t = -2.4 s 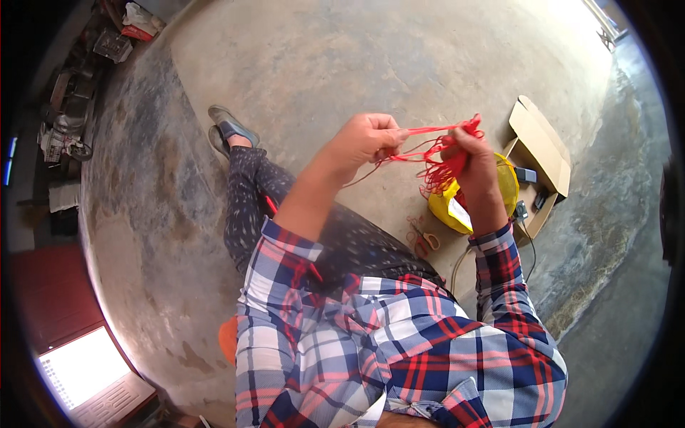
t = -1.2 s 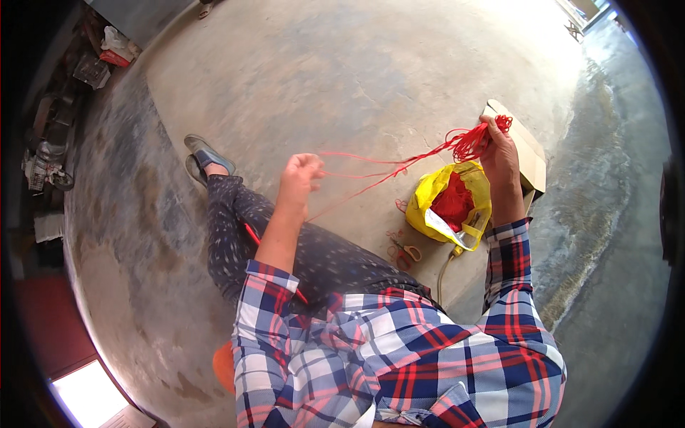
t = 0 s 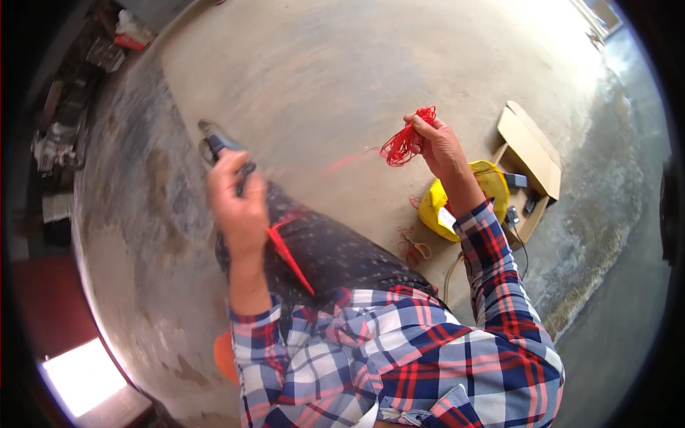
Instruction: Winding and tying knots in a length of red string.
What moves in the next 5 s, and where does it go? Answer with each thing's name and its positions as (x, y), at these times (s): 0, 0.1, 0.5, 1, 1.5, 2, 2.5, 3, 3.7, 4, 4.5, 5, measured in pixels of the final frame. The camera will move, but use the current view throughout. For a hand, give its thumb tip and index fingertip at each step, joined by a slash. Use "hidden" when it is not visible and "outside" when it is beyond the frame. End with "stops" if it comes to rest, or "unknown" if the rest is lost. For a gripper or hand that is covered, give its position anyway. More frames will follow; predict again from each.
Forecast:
red string: (405, 141) (381, 156) (356, 166) (350, 186) (354, 197) (360, 203) (367, 177) (454, 143) (379, 164) (379, 164) (315, 183) (347, 185)
left hand: (253, 174)/(245, 155) (309, 172)/(301, 151) (343, 185)/(349, 183) (348, 177)/(349, 167) (354, 198)/(353, 196) (349, 207)/(345, 205) (370, 201)/(369, 190) (296, 183)/(297, 191) (243, 165)/(277, 150) (207, 181)/(246, 133) (64, 223)/(60, 197) (126, 276)/(120, 270)
right hand: (416, 116)/(409, 116) (388, 130)/(379, 133) (380, 147)/(369, 147) (362, 174)/(363, 170) (364, 197)/(367, 188) (368, 210)/(368, 205) (368, 193)/(353, 180) (477, 132)/(467, 128) (394, 167)/(395, 159) (357, 183)/(351, 164) (367, 190)/(368, 194) (466, 146)/(467, 154)

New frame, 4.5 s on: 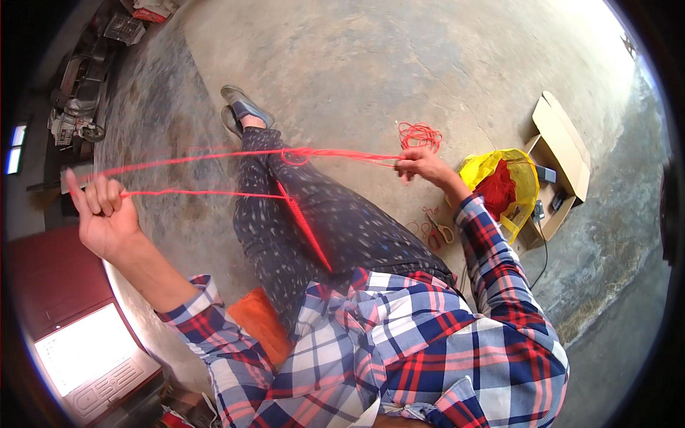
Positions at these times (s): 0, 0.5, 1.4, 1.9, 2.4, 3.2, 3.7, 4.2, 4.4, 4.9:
red string: (342, 154) (376, 159) (394, 182) (438, 138) (469, 101) (382, 152) (411, 140) (402, 138) (404, 142) (366, 157)
left hand: (77, 189)/(73, 164) (141, 238)/(136, 232) (184, 216)/(182, 215) (432, 139)/(430, 105) (462, 146)/(471, 145) (387, 113)/(389, 125) (311, 122)/(311, 129) (344, 116)/(344, 122) (298, 128)/(300, 132) (368, 121)/(367, 127)
right hand: (397, 166)/(397, 170) (502, 134)/(503, 143) (563, 112)/(557, 107) (550, 62)/(533, 41) (511, 68)/(496, 52) (394, 127)/(384, 114) (573, 102)/(569, 105) (399, 109)/(392, 110) (508, 79)/(503, 83) (379, 142)/(370, 143)

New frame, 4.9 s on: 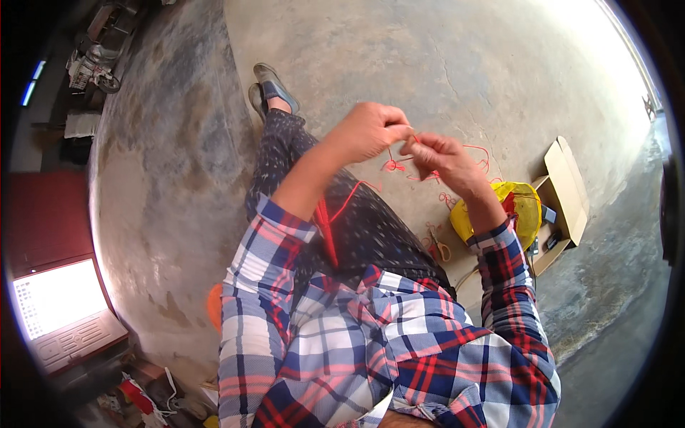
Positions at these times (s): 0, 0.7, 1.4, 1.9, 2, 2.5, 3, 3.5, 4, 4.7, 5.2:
red string: (398, 164) (425, 162) (440, 160) (444, 167) (436, 159) (441, 161) (402, 163) (406, 167) (404, 168) (462, 171) (462, 171)
left hand: (409, 131)/(405, 136) (371, 126)/(368, 137) (377, 140)/(382, 145) (435, 146)/(439, 138) (418, 147)/(418, 146) (392, 153)/(392, 153) (404, 164)/(398, 167) (403, 162)/(400, 161) (394, 167)/(395, 163) (387, 156)/(385, 152) (396, 163)/(399, 155)
right hand: (413, 153)/(403, 151) (472, 153)/(473, 138) (471, 122)/(466, 131) (447, 144)/(440, 136) (459, 147)/(452, 139) (471, 144)/(468, 134) (408, 168)/(407, 165) (413, 171)/(411, 170) (407, 172)/(410, 173) (393, 165)/(397, 159) (406, 166)/(408, 166)

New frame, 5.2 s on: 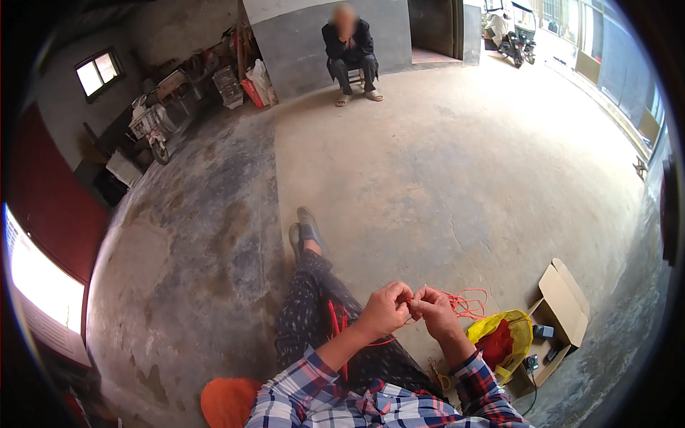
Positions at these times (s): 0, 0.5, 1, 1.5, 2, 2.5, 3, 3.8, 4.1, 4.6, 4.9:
red string: (455, 304) (453, 303) (453, 304) (451, 304) (446, 301) (431, 309) (428, 298) (395, 320) (391, 322) (391, 323) (396, 326)
left hand: (404, 301)/(407, 295) (404, 307)/(405, 302) (401, 310)/(402, 308) (404, 312)/(400, 311) (402, 305)/(397, 310) (385, 301)/(379, 307) (239, 266)/(235, 283) (389, 327)/(391, 313) (382, 320)/(381, 316) (387, 319)/(388, 314) (386, 323)/(386, 320)
right hand: (411, 303)/(413, 304) (412, 310)/(413, 310) (406, 310)/(413, 307) (413, 309)/(415, 306) (408, 313)/(406, 309) (446, 289)/(443, 291) (482, 275)/(481, 275) (401, 323)/(397, 324) stops

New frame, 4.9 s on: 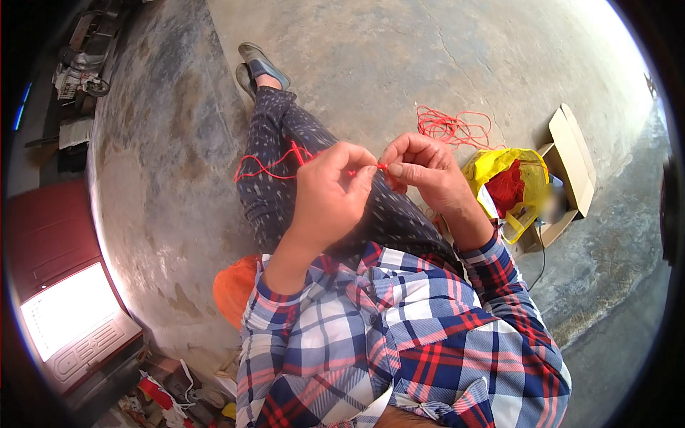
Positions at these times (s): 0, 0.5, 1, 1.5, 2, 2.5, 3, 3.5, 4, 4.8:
red string: (383, 168) (384, 169) (387, 167) (387, 173) (378, 166) (319, 136) (334, 201) (374, 197) (359, 187) (344, 184)
left hand: (368, 166)/(367, 160) (377, 174)/(377, 173) (371, 170)/(375, 163) (379, 163)/(374, 166) (368, 152)/(364, 164) (147, 161)/(150, 172) (302, 204)/(293, 167) (360, 209)/(374, 229) (382, 194)/(391, 177) (349, 202)/(366, 197)
right hand: (392, 169)/(387, 161) (391, 168)/(389, 163) (400, 165)/(399, 162) (396, 174)/(396, 168) (392, 162)/(388, 163) (440, 135)/(445, 140) (360, 199)/(367, 195) (395, 187)/(403, 187) (393, 175)/(398, 182) (372, 196)/(377, 206)

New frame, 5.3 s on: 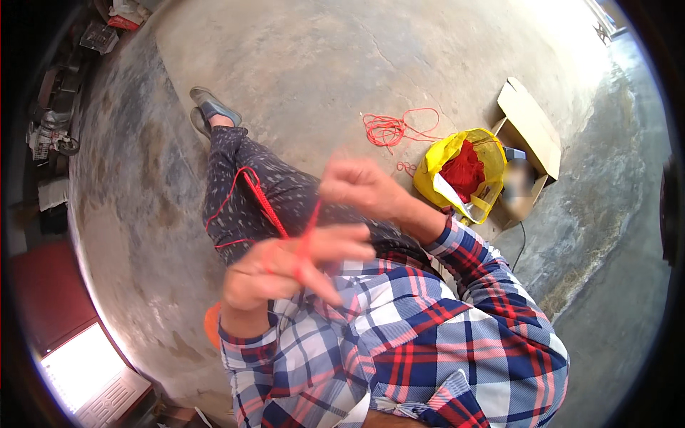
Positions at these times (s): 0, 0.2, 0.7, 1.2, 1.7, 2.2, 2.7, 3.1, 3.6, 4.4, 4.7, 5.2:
red string: (305, 248) (289, 205) (266, 229) (287, 200) (247, 187) (313, 241) (256, 162) (280, 178) (277, 219) (295, 197) (289, 193) (270, 212)
left hand: (287, 296)/(329, 303) (300, 226)/(312, 226) (279, 256)/(322, 250) (294, 221)/(307, 217) (267, 210)/(296, 183) (306, 281)/(333, 275) (271, 182)/(291, 167) (292, 205)/(307, 193) (266, 258)/(321, 262) (305, 223)/(309, 222) (298, 211)/(310, 202) (253, 241)/(307, 252)
right hand: (322, 183)/(330, 196) (316, 208)/(325, 221) (309, 210)/(320, 217) (314, 197)/(321, 210) (306, 218)/(320, 223) (314, 188)/(325, 203) (303, 219)/(319, 227) (310, 198)/(322, 208) (316, 191)/(329, 205) (316, 197)/(324, 208) (312, 201)/(322, 209) (310, 205)/(320, 213)

